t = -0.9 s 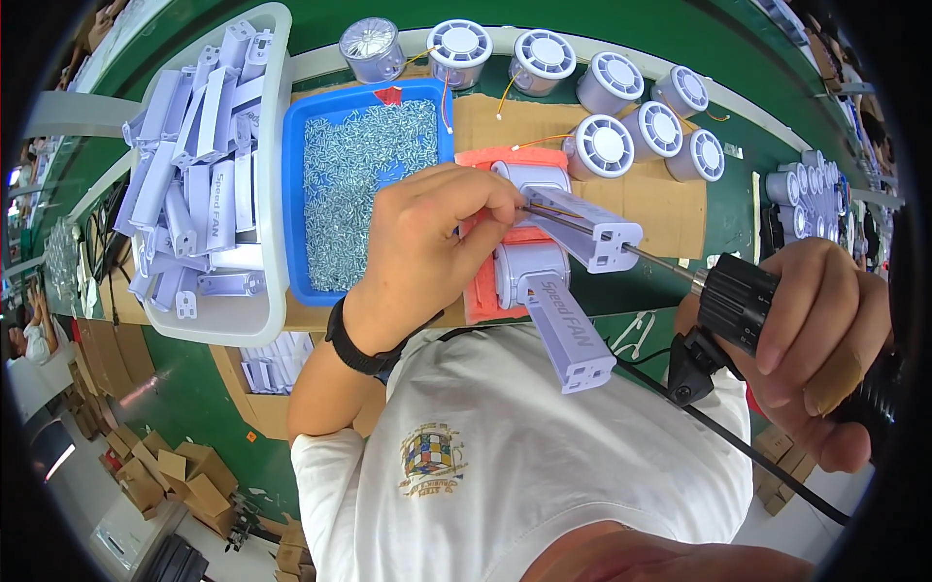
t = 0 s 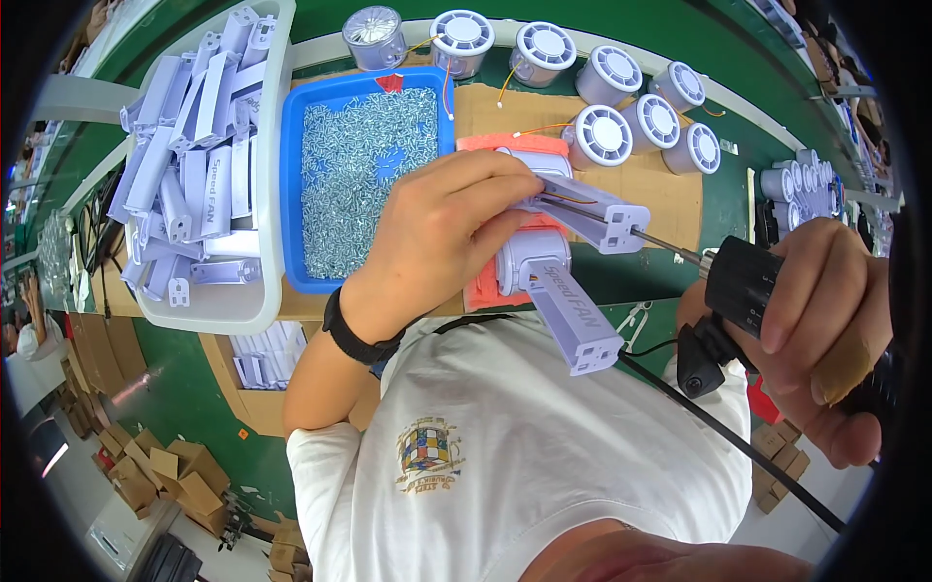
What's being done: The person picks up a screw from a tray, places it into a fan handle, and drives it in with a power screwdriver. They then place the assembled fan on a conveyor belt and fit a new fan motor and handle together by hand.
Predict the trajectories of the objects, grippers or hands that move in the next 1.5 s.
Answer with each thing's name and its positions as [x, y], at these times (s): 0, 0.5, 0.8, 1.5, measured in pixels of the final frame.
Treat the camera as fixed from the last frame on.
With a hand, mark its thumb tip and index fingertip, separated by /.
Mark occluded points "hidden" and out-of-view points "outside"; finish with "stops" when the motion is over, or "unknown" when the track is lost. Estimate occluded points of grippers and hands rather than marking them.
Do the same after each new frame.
black power screwdriver: [801, 313] [785, 311] [803, 343] [855, 432]
left hand: [517, 216]/[530, 190] [513, 211]/[532, 184] [508, 202]/[528, 159] [501, 196]/[511, 156]

